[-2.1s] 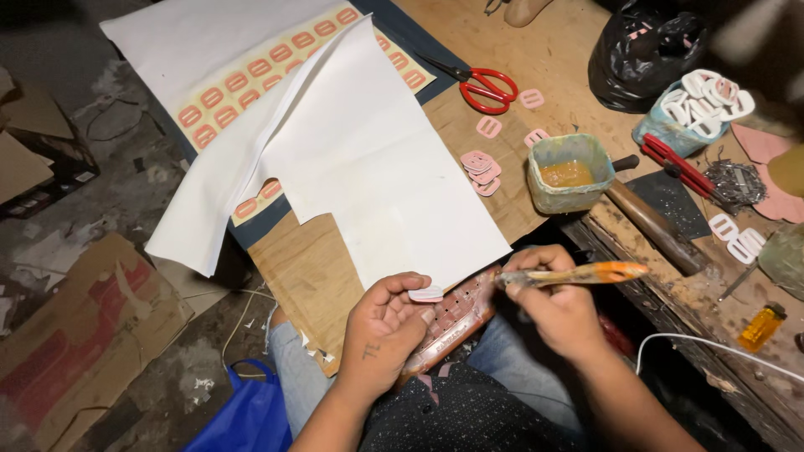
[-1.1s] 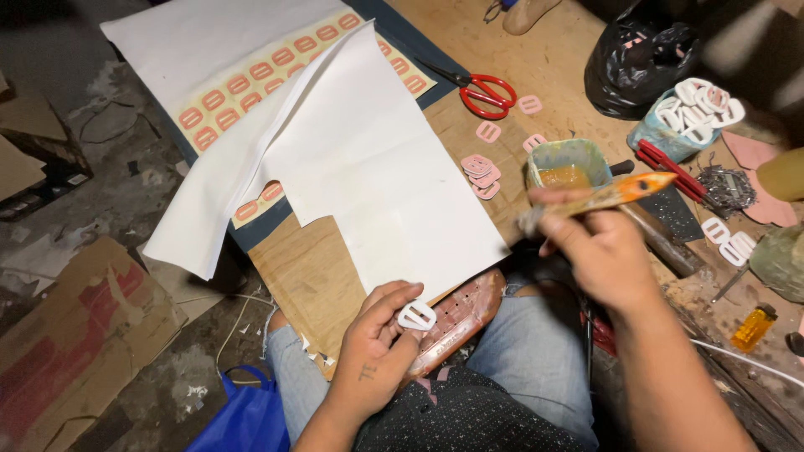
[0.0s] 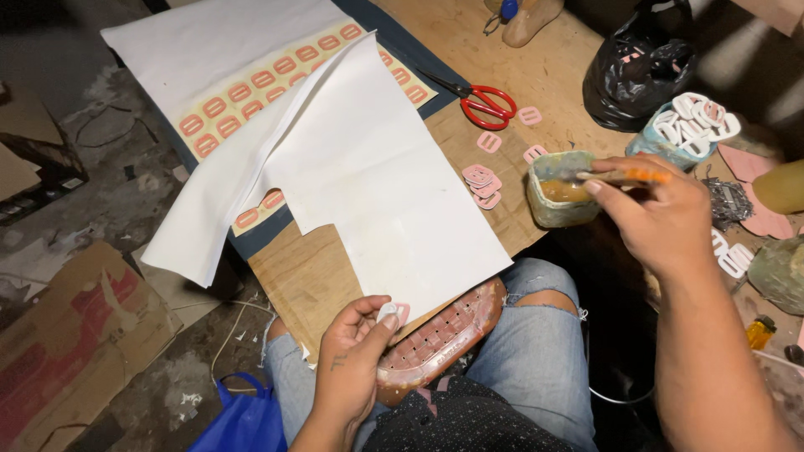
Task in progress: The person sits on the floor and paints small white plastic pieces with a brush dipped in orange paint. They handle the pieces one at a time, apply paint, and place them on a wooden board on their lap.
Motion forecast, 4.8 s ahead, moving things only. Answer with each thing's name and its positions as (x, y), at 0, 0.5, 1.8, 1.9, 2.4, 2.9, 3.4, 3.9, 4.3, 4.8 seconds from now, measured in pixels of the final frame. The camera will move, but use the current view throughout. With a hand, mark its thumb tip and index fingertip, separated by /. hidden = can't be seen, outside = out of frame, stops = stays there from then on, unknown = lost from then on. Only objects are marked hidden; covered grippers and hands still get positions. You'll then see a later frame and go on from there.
orange-handled brush: (609, 177) (492, 288) (459, 293) (456, 299) (468, 300) (469, 281) (459, 290) (459, 313) (479, 292) (461, 301)
white and pink buckle piece: (393, 314) (400, 302) (380, 328) (380, 330) (371, 316) (382, 309) (381, 320) (382, 321) (375, 317) (376, 328)
left hand: (392, 316)/(390, 300) (392, 310)/(391, 294) (374, 335)/(373, 317) (376, 335)/(370, 320) (369, 328)/(353, 309) (372, 329)/(370, 302) (377, 327)/(368, 313) (380, 327)/(370, 313) (368, 327)/(357, 313) (368, 336)/(359, 330)
right hand: (593, 188)/(599, 176) (470, 304)/(468, 284) (441, 310)/(433, 293) (439, 316)/(431, 298) (446, 319)/(441, 304) (453, 297)/(447, 282) (440, 304)/(434, 291) (436, 332)/(432, 316) (456, 310)/(453, 295) (445, 315)/(438, 303)

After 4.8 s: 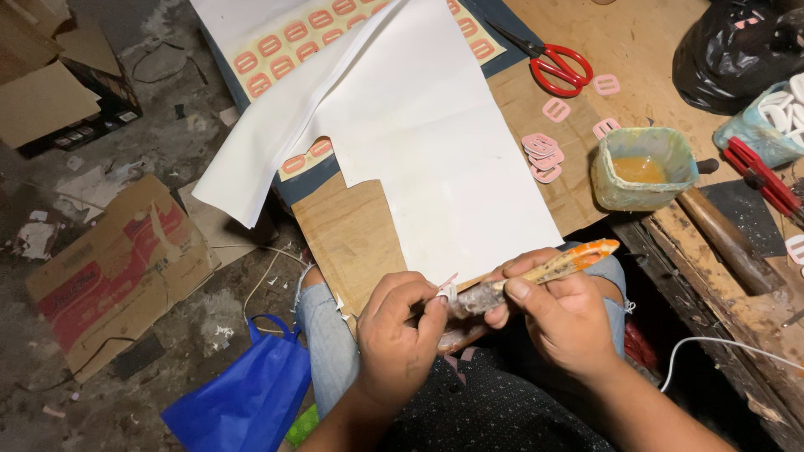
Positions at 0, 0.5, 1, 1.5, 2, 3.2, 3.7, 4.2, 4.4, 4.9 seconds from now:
orange-handled brush: (538, 275) (560, 270) (532, 291) (526, 322) (513, 351) (528, 299) (527, 221) (535, 146) (550, 162) (541, 272)
white and pink buckle piece: (447, 290) (449, 289) (451, 286) (459, 289) (472, 299) (478, 308) (444, 263) (422, 249) stops
white and pink buckle piece: hidden hidden hidden hidden hidden hidden hidden hidden (531, 152) (457, 279)
left hand: (438, 298)/(431, 290) (444, 299)/(446, 277) (439, 292)/(445, 279) (446, 304)/(447, 279) (457, 311)/(443, 277) (472, 313)/(477, 301) (432, 265)/(433, 254) (396, 272)/(393, 251) (409, 276)/(410, 259) (437, 281)/(445, 269)
right hand: (519, 287)/(511, 273) (536, 280)/(533, 263) (508, 294)/(498, 280) (482, 317)/(487, 293) (485, 324)/(491, 317) (486, 304)/(484, 303) (524, 236)/(523, 200) (532, 161)/(543, 133) (525, 162)/(537, 136) (486, 288)/(478, 262)

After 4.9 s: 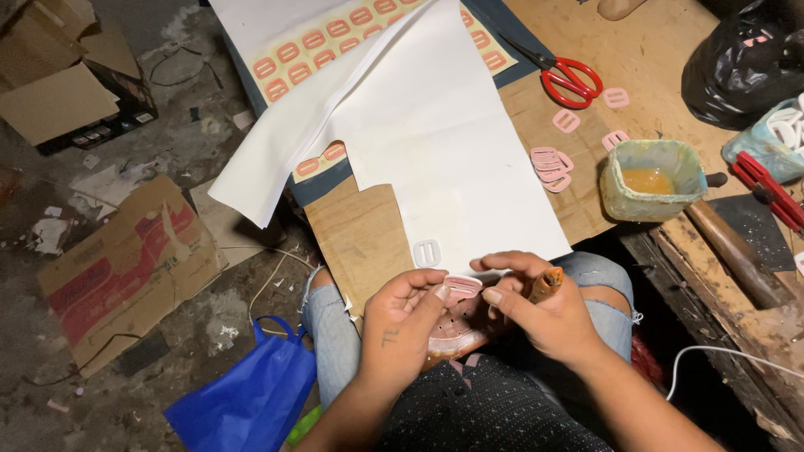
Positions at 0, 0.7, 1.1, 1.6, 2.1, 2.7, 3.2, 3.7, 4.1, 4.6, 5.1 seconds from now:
orange-handled brush: (545, 284) (528, 301) (532, 289) (520, 328) (511, 349) (532, 323) (527, 338) (526, 345) (534, 353) (535, 314) (534, 303)
white and pink buckle piece: (461, 288) (457, 295) (464, 296) (453, 295) (448, 301) (446, 300) (443, 298) (449, 307) (449, 302) stops
left hand: (441, 289)/(449, 278) (461, 316)/(453, 274) (461, 318)/(458, 288) (451, 306)/(463, 289) (441, 297)/(451, 280) (450, 305)/(448, 287) (438, 297)/(435, 286) (444, 306)/(446, 294) (440, 302)/(442, 290) (436, 306)/(442, 293) (437, 310)/(438, 297)
right hand: (490, 297)/(483, 272) (482, 312)/(472, 297) (479, 302)/(472, 292) (472, 310)/(472, 287) (479, 323)/(470, 305) (496, 325)/(501, 307) (492, 337)/(498, 323) (498, 342)/(497, 327) (502, 347)/(502, 337) (500, 324)/(507, 308) (508, 305)/(513, 295)

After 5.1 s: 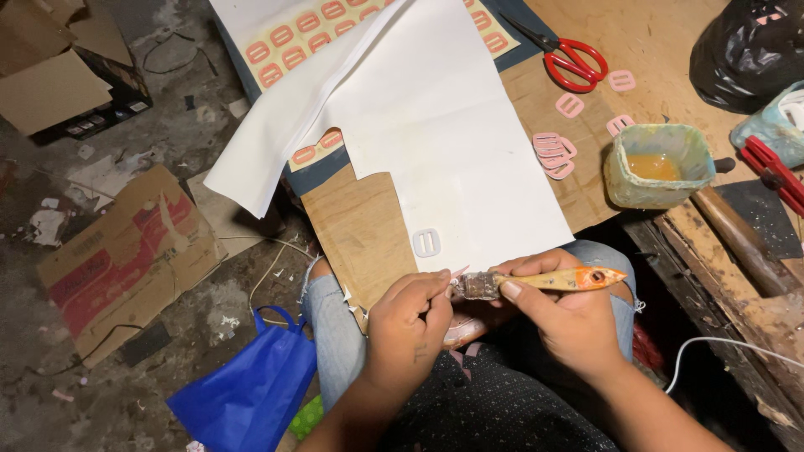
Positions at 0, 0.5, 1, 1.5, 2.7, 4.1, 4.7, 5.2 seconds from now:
orange-handled brush: (540, 282) (523, 289) (522, 294) (556, 196) (512, 253) (506, 274) stops
white and pink buckle piece: (455, 279) (465, 286) (470, 298) (410, 252) stops
white and pink buckle piece: hidden hidden hidden hidden (459, 271) (463, 292) stops
white and pink buckle piece: hidden hidden hidden hidden (446, 269) (450, 301) stops
white and pink buckle piece: hidden hidden hidden hidden (435, 264) (443, 301) (444, 306) (441, 307)
left hand: (442, 290)/(444, 277) (453, 298)/(460, 275) (460, 304)/(466, 296) (396, 251)/(395, 239) (434, 273)/(440, 248) (465, 309)/(455, 273) (472, 318)/(459, 277) (458, 313)/(461, 286)
right hand: (515, 284)/(519, 275) (482, 302)/(476, 278) (479, 307)/(479, 303) (547, 207)/(550, 178) (472, 273)/(470, 261) (474, 285)/(463, 293) (476, 289)/(472, 298) (476, 294)/(472, 277)

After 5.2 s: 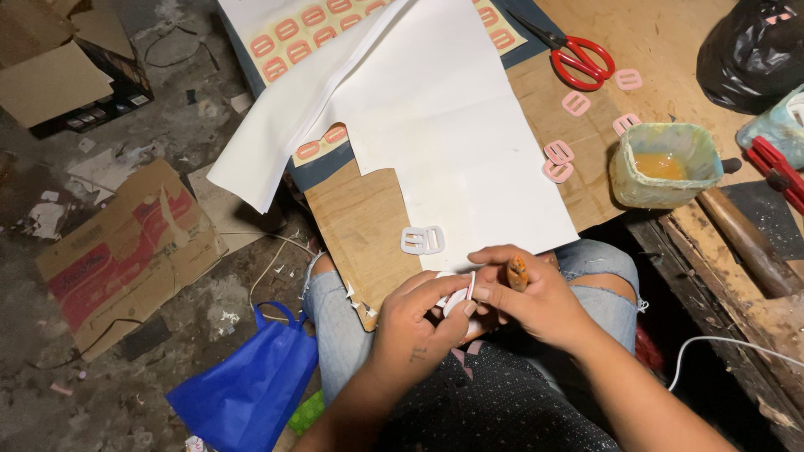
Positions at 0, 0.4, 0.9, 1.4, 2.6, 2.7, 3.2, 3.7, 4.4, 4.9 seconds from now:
orange-handled brush: (516, 274) (533, 232) (526, 280) (546, 261) (558, 164) (559, 167) (570, 180) (548, 253) (550, 280) (553, 248)
white and pink buckle piece: (471, 286) (491, 246) (492, 232) (492, 232) hidden hidden hidden hidden hidden hidden
white and pink buckle piece: (456, 299) (438, 274) (461, 279) (483, 254) (493, 236) stops
white and pink buckle piece: (447, 301) (429, 267) (452, 276) (426, 265) (435, 249) stops
white and pink buckle piece: hidden hidden hidden hidden (546, 162) (545, 161) (522, 177) (459, 274) (459, 282) (446, 235)
white and pink buckle piece: hidden hidden hidden hidden (546, 157) (546, 156) (523, 173) (482, 267) (480, 276) (500, 239)
left hand: (464, 307)/(467, 280) (426, 273)/(433, 248) (456, 292)/(450, 249) (416, 269)/(422, 243) (426, 258)/(427, 233) (425, 260)/(422, 230) (442, 272)/(440, 249) (449, 279)/(457, 265) (458, 291)/(460, 279) (438, 235)/(436, 205)
right hand: (481, 289)/(477, 272) (501, 244)/(504, 243) (481, 289)/(480, 274) (496, 269)/(498, 252) (546, 172)/(556, 154) (542, 175)/(555, 154) (541, 187)/(540, 187) (505, 268)/(498, 269) (499, 286)/(491, 276) (517, 250)/(515, 229)

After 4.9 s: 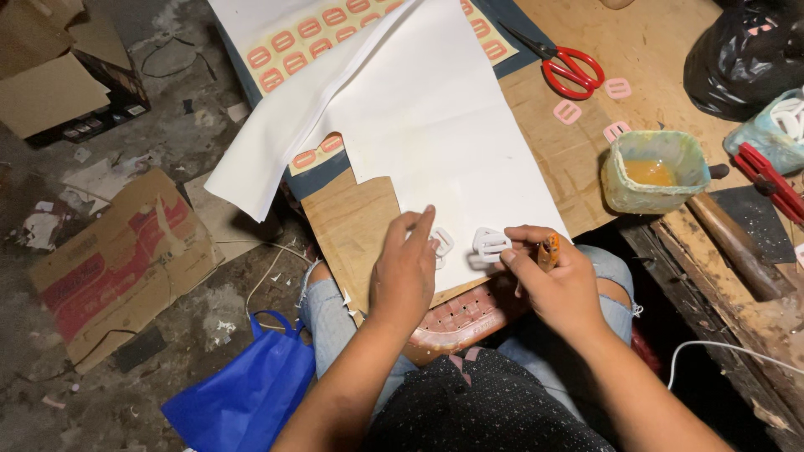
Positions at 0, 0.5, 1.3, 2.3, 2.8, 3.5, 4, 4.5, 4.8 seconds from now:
orange-handled brush: (546, 254) (529, 291) (730, 136) (583, 260) (562, 283) (554, 268) (555, 264) (543, 267) (550, 271)
white and pink buckle piece: (494, 245) (471, 271) (450, 278) (460, 275) (456, 272) (461, 280) (461, 284) (461, 275) (450, 278)
left hand: (433, 241)/(431, 212) (460, 282)/(469, 266) (450, 292)/(443, 265) (451, 284)/(450, 264) (450, 283)/(444, 264) (450, 292)/(453, 279) (451, 292)/(455, 280) (442, 295)/(453, 285) (445, 282)/(445, 272)
right hand: (511, 256)/(509, 235) (486, 292)/(487, 282) (703, 143)/(717, 133) (552, 277)/(559, 254) (528, 294)/(537, 271) (527, 281)/(527, 263) (530, 279)/(530, 262) (521, 279)/(520, 265) (523, 286)/(523, 269)

